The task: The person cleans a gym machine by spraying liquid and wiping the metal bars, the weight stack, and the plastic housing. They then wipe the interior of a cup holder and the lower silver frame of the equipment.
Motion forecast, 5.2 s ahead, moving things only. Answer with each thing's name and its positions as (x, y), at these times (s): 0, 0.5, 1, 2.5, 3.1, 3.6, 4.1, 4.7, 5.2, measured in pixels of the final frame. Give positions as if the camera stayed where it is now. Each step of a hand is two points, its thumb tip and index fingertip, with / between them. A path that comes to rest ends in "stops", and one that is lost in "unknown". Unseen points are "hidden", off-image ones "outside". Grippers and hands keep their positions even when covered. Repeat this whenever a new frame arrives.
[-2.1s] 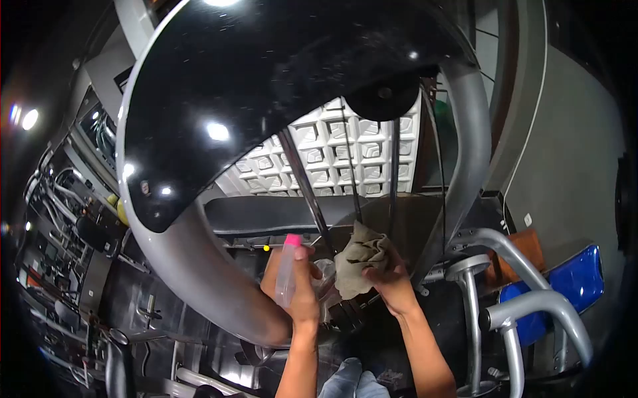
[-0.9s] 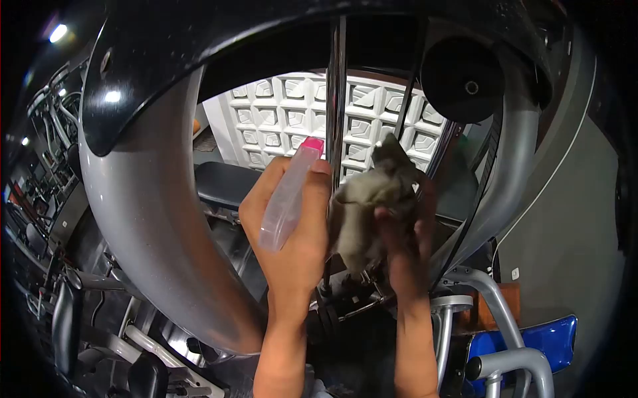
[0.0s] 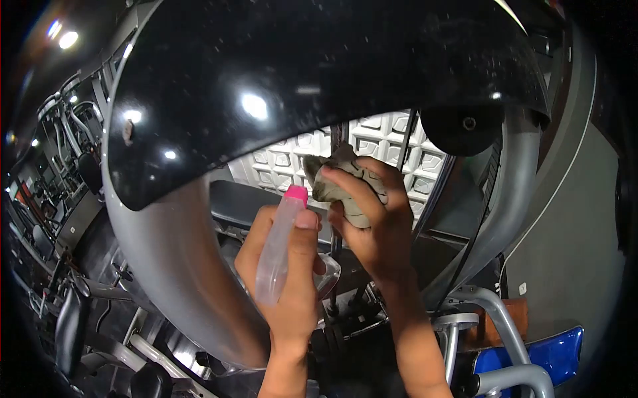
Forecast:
clear spray bottle with pink nozzle: (284, 251) (274, 249) (279, 250) (288, 260) (301, 285) (302, 299) (298, 298) (309, 303) (306, 306)
grey-beige cleaning cloth: (349, 185) (347, 179) (347, 173) (349, 178) (353, 209) (353, 245) (334, 248) (342, 274) (341, 268)
left hand: (305, 203)/(313, 225) (287, 202)/(305, 222) (288, 208)/(307, 223) (307, 224)/(313, 237) (317, 260)/(318, 272) (314, 274)/(321, 283) (306, 273)/(316, 280) (321, 283)/(327, 292) (312, 288)/(321, 297)
right hand: (336, 203)/(332, 169) (342, 188)/(338, 158) (346, 113)/(362, 94) (345, 175)/(340, 151) (365, 179)/(361, 167) (360, 216)/(353, 218) (329, 252)/(327, 236) (344, 260)/(344, 257) (347, 256)/(347, 252)

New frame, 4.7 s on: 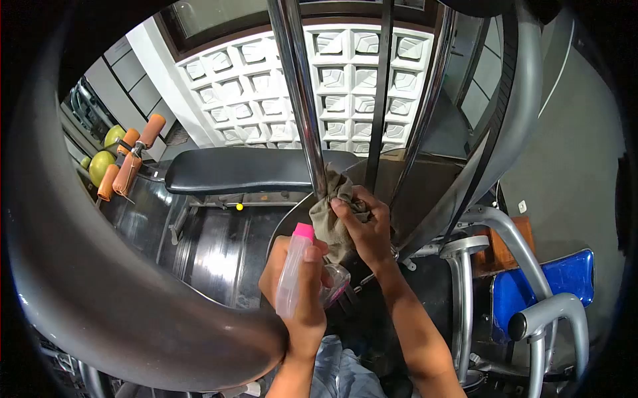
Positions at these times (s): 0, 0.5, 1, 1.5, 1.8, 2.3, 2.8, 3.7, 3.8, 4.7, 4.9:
clear spray bottle with pink nozzle: (298, 273) (297, 275) (297, 275) (302, 273) (305, 273) (309, 284) (310, 295) (310, 293) stops
grey-beige cleaning cloth: (335, 217) (331, 209) (314, 180) (344, 195) (337, 216) (339, 204) (323, 213) (328, 236) (330, 244) (338, 234) (334, 237)
left hand: (307, 240)/(321, 249) (298, 249)/(314, 256) (297, 249)/(313, 254) (307, 246)/(318, 254) (308, 248)/(320, 254) (318, 265)/(324, 269) (311, 278)/(318, 278) (316, 275)/(320, 277) (314, 276)/(320, 277) (315, 273)/(318, 274) (309, 270)/(317, 274)
right hand: (333, 198)/(332, 194) (336, 191)/(335, 186) (305, 190)/(303, 166) (334, 197)/(337, 174) (335, 206)/(334, 195) (329, 192)/(331, 183) (321, 226)/(322, 205) (323, 244)/(323, 231) (329, 249)/(326, 239) (336, 212)/(331, 213) (336, 217)/(332, 224)

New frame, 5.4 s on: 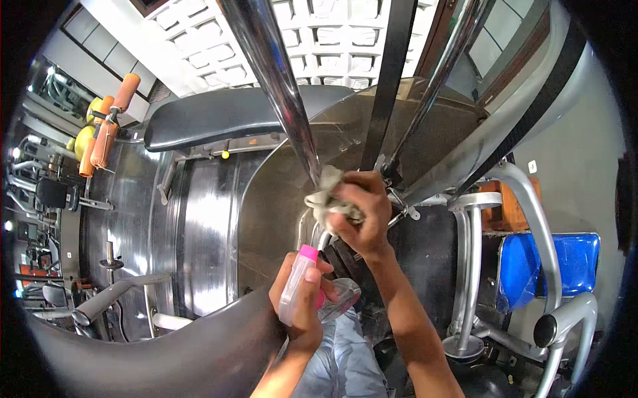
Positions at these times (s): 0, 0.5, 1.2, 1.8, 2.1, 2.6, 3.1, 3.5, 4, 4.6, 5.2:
clear spray bottle with pink nozzle: (305, 287) (313, 290) (318, 294) (321, 294) (338, 300) (390, 285) (384, 260) (386, 276) (376, 290) (373, 298) (370, 302)
grey-beige cleaning cloth: (333, 201) (329, 211) (330, 211) (337, 211) (364, 222) (421, 249) (418, 253) (397, 219) (372, 238) (369, 260) (368, 251)
left hand: (308, 264)/(321, 266) (317, 266)/(329, 269) (326, 269)/(334, 276) (328, 270)/(336, 278) (349, 276)/(353, 286) (402, 259)/(400, 272) (397, 235)/(391, 241) (397, 259)/(391, 266) (390, 275)/(383, 277) (387, 287)/(383, 291) (385, 294)/(380, 294)
right hand: (329, 202)/(337, 175) (333, 220)/(326, 211) (329, 193)/(331, 193) (332, 206)/(335, 190) (362, 216)/(366, 203) (425, 236)/(425, 233) (423, 242)/(422, 235) (399, 227)/(400, 213) (379, 250)/(371, 234) (375, 261)/(369, 248) (381, 236)/(370, 239)

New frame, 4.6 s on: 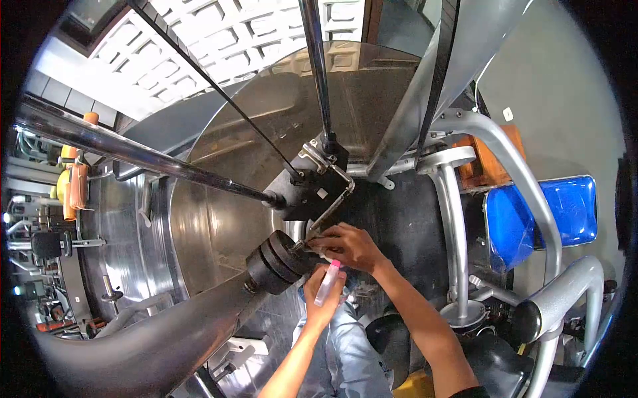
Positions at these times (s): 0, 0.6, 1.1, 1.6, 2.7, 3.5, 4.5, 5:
clear spray bottle with pink nozzle: (328, 285) (326, 290) (338, 272) (333, 235) (330, 228) (330, 226) (327, 294) (274, 321)
grey-beige cleaning cloth: (320, 245) (322, 235) (355, 206) (354, 181) (346, 174) (331, 161) (356, 220) (326, 297)
left hand: (342, 272)/(339, 276) (340, 279)/(336, 279) (350, 263)/(349, 264) (340, 214)/(335, 208) (338, 207)/(337, 211) (338, 206)/(337, 209) (343, 278)/(335, 290) (278, 305)/(280, 305)
right hand: (327, 246)/(317, 233) (332, 218)/(322, 222) (357, 191)/(359, 182) (337, 169)/(339, 162) (333, 161)/(335, 161) (327, 162)/(328, 151) (343, 201)/(347, 191) (319, 274)/(332, 257)

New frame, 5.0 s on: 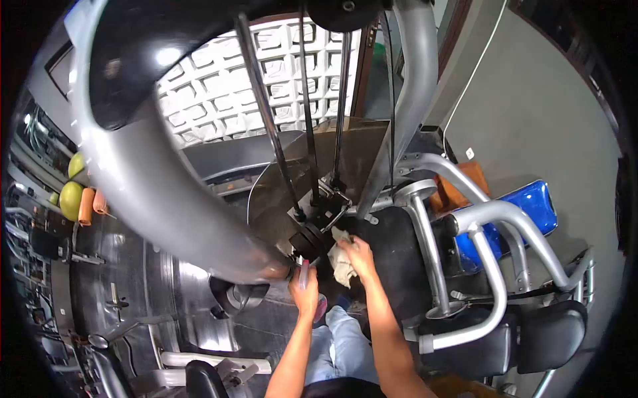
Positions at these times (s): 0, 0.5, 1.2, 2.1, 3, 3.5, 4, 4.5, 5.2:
grey-beige cleaning cloth: (342, 260) (352, 268) (298, 234) (298, 238) (299, 232) (306, 242) (296, 234) (312, 244) (307, 240)
left hand: (312, 266)/(310, 271) (313, 268)/(309, 271) (310, 265)/(305, 257) (312, 262)/(307, 255) (309, 266)/(302, 260) (309, 271)/(301, 264) (309, 272)/(303, 268) (307, 276)/(303, 273) (307, 276)/(304, 275)
right hand: (339, 240)/(343, 236) (351, 249)/(354, 243) (300, 237)/(298, 230) (301, 239)/(296, 234) (304, 233)/(298, 226) (314, 242)/(306, 235) (298, 233)/(294, 226) (315, 247)/(305, 243) (314, 244)/(306, 238)

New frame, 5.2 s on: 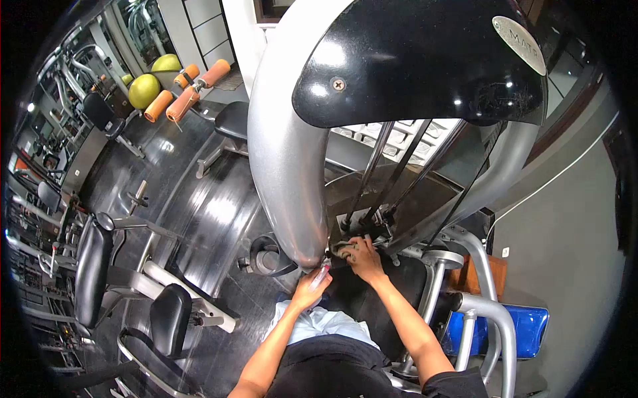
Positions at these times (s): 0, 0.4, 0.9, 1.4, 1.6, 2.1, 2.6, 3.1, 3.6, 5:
clear spray bottle with pink nozzle: (320, 278) (320, 278) (320, 279) (314, 286) (303, 290) (276, 297) (258, 299) (249, 286) (245, 279) (231, 271)
grey-beige cleaning cloth: (345, 250) (350, 248) (341, 243) (358, 252) (358, 250) (344, 285) (300, 327) (286, 289) (286, 287) (281, 283)
left hand: (330, 277)/(327, 275) (330, 276)/(327, 274) (330, 278)/(328, 275) (327, 285)/(323, 283) (317, 286)/(312, 284) (291, 293)/(288, 294) (267, 294)/(262, 296) (260, 284)/(257, 284) (259, 272)/(262, 269) (244, 273)/(263, 267)
right hand: (348, 256)/(345, 247) (345, 237)/(348, 232) (343, 245)/(341, 238) (352, 235)/(353, 228) (361, 229)/(351, 229) (362, 264)/(334, 261) (313, 320)/(318, 303) (296, 283)/(306, 271) (294, 275)/(300, 273) (287, 278)/(296, 274)

